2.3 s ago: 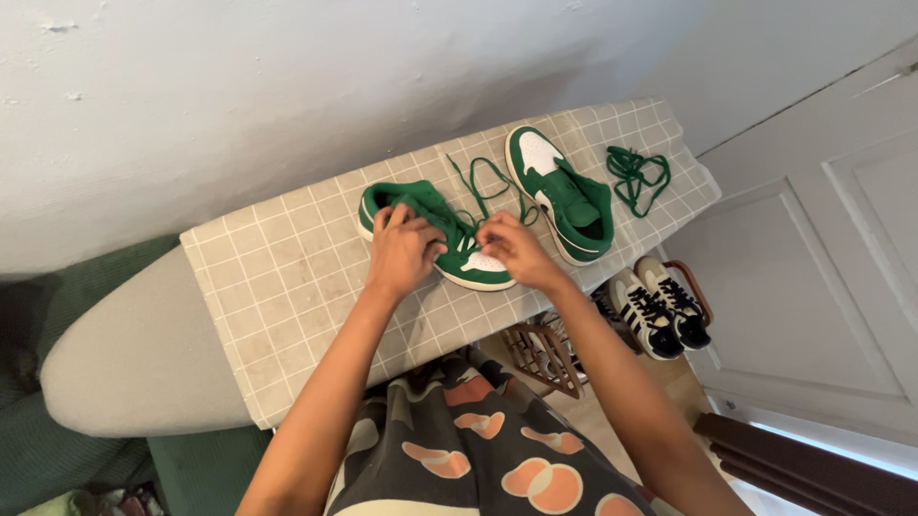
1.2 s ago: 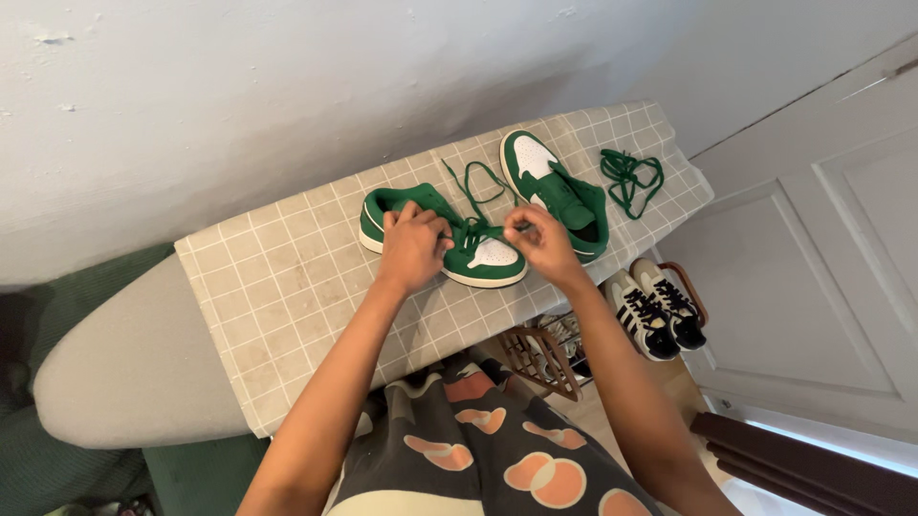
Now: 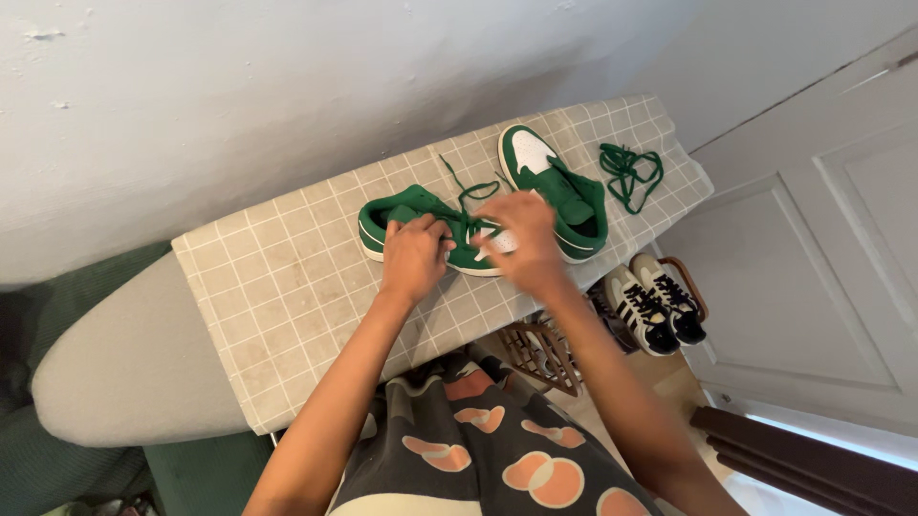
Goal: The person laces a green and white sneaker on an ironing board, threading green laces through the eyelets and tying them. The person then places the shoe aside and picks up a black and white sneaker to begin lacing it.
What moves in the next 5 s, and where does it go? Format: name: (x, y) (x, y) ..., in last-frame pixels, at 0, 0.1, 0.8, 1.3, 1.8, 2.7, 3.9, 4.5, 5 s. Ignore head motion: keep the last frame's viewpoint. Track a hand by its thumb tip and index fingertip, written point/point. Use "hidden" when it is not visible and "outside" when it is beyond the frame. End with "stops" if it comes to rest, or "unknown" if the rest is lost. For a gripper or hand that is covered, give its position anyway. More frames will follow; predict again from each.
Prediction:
green shoelace: (475, 211) (474, 210) (489, 214) (490, 221) (480, 227) (471, 222) (468, 238) stops
right hand: (483, 239)/(484, 219) (463, 256)/(467, 238) (550, 210)/(550, 211) (519, 205)/(525, 197) (480, 247)/(483, 243) (458, 253)/(468, 238) (461, 246)/(467, 244) (467, 255)/(473, 249) (468, 257)/(473, 253)

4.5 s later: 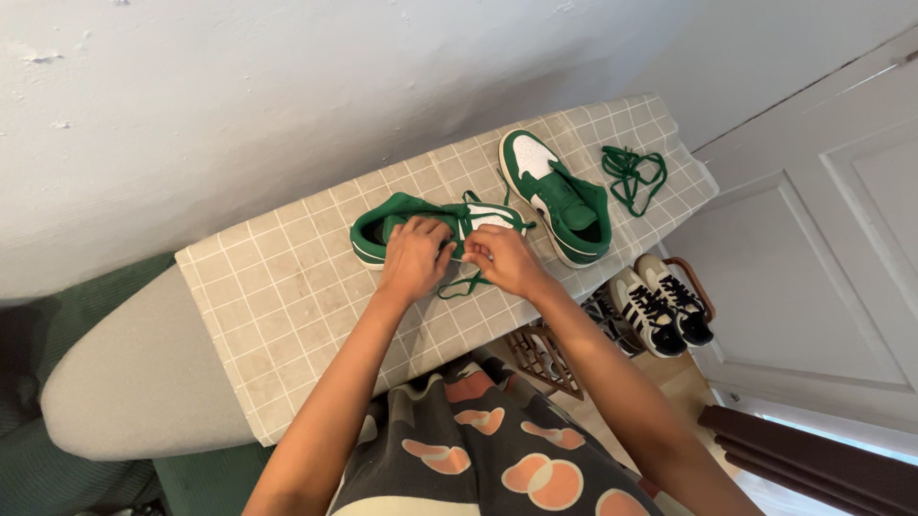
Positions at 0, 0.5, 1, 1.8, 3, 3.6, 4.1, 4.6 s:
green and white sneaker: (438, 232) (434, 235) (435, 235) (426, 242) (429, 253) (423, 243) stops
green shoelace: (468, 241) (467, 240) (469, 243) (484, 242) (478, 269) (477, 266) (477, 277) (480, 274)
left hand: (451, 245)/(446, 236) (452, 255)/(447, 246) (454, 273)/(454, 261) (437, 269)/(430, 262) (436, 266)/(430, 245) (434, 254)/(427, 217) (438, 238)/(430, 223) (433, 234)/(422, 228)
right hand: (465, 259)/(471, 253) (466, 260)/(471, 256) (465, 265)/(470, 259) (518, 226)/(524, 201) (453, 258)/(471, 242) (458, 241)/(468, 225) (459, 239)/(461, 237) (458, 229)/(462, 225)

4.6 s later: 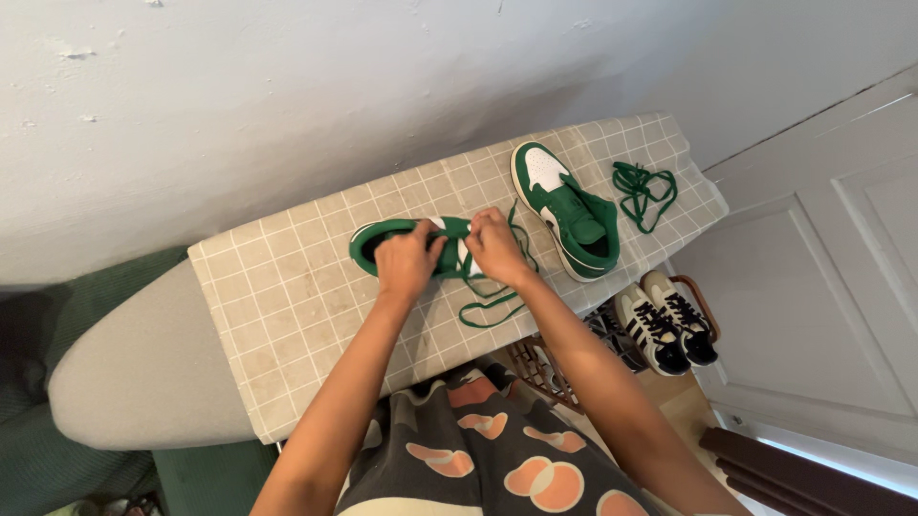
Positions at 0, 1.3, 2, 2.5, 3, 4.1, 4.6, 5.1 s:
green shoelace: (488, 280) (492, 280) (502, 255) (488, 276) (507, 243) (496, 256) stops
right hand: (468, 235)/(472, 231) (479, 220)/(472, 232) (540, 185)/(540, 182) (466, 239)/(467, 238) (595, 151)/(594, 153) (475, 221)/(474, 222) (478, 210)/(478, 214) (491, 188)/(489, 193)

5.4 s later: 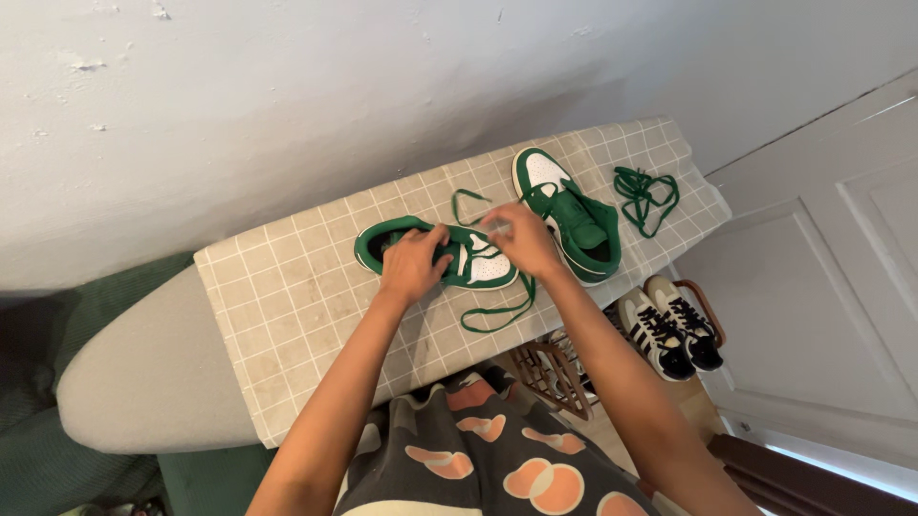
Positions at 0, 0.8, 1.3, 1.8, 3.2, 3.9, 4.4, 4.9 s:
green shoelace: (495, 257) (498, 248) (495, 255) (495, 256) (492, 260) (495, 247) (496, 242) (498, 234)
left hand: (449, 259)/(444, 238) (451, 245)/(447, 253) (450, 240)/(451, 231) (443, 238)/(440, 233) (442, 247)/(438, 242) stops
right hand: (491, 241)/(488, 228) (499, 241)/(500, 237) (471, 246)/(480, 242) (470, 245)/(482, 248) (467, 230)/(477, 237) (512, 203)/(513, 215) (541, 190)/(526, 193) (539, 206)/(541, 203)

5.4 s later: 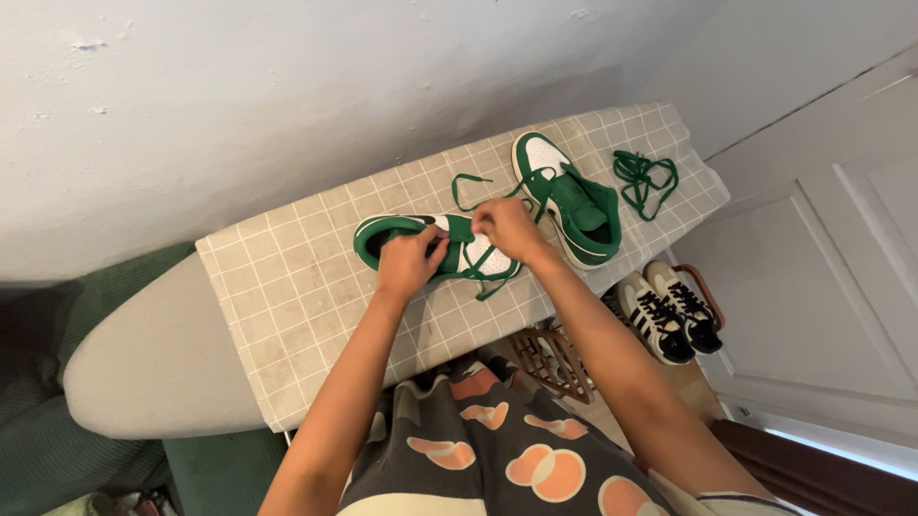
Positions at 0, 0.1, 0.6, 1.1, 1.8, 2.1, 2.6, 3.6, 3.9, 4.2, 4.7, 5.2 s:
green shoelace: (496, 224) (499, 217) (526, 204) (515, 202) (515, 200) (513, 200) (513, 200) (513, 197) (501, 208) (495, 193) stops
left hand: (445, 243)/(442, 236) (445, 244)/(443, 236) (446, 245)/(442, 239) (453, 241)/(449, 232) (461, 241)/(457, 232) (461, 238)/(457, 231) (463, 242)/(460, 228) (458, 240)/(459, 222) (450, 254)/(451, 226) (451, 285)/(450, 266) (456, 250)/(443, 252) (454, 270)/(450, 258)
right hand: (476, 227)/(475, 223) (494, 206)/(493, 202) (667, 124)/(659, 126) (477, 237)/(471, 223) (482, 219)/(480, 218) (475, 221)/(475, 220) (482, 216)/(481, 218) (484, 210)/(484, 210) (516, 193)/(515, 185) (485, 256)/(491, 242) (481, 237)/(480, 225) (474, 275)/(479, 271)

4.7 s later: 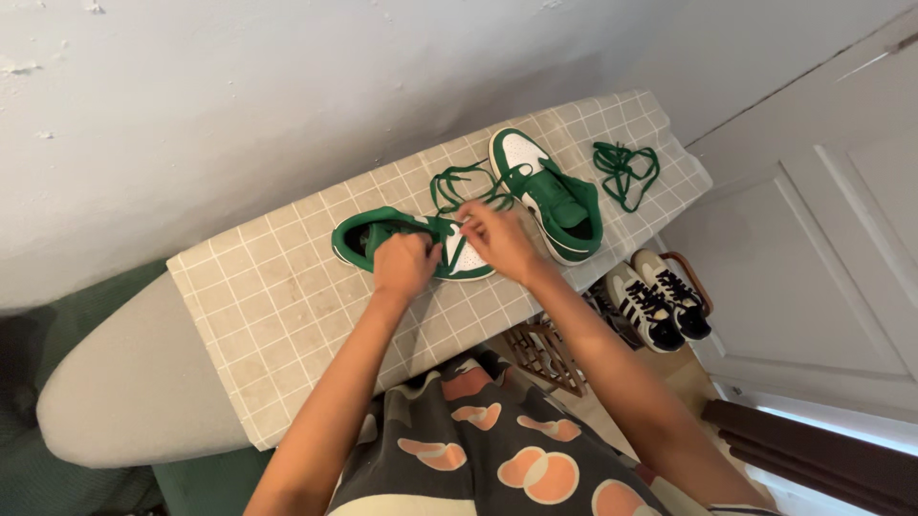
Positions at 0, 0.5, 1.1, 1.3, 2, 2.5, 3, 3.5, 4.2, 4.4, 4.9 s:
green and white sneaker: (416, 244) (419, 239) (399, 228) (396, 233) (408, 255) (403, 252) (400, 251) (395, 243) (364, 253) (349, 267) (360, 267)
green shoelace: (472, 193) (477, 197) (477, 201) (482, 198) (444, 217) (456, 216) (461, 229) (458, 224) (458, 214) (440, 211) (435, 204)
left hand: (441, 250)/(428, 253) (440, 270)/(435, 258) (415, 222)/(403, 216) (413, 228)/(400, 221) (430, 248)/(418, 241) (420, 241)/(410, 235) (419, 242)/(409, 234) (410, 231)/(398, 222) (387, 237)/(374, 233) (372, 242)/(359, 238) (380, 238)/(366, 227)
right hand: (465, 235)/(463, 223) (460, 274)/(464, 269) (515, 224)/(515, 222) (592, 171)/(590, 172) (439, 240)/(441, 225) (469, 212)/(462, 213) (457, 208)/(472, 213) (480, 200)/(477, 204) (478, 187)/(479, 188) (462, 202)/(462, 182) (451, 227)/(444, 220)

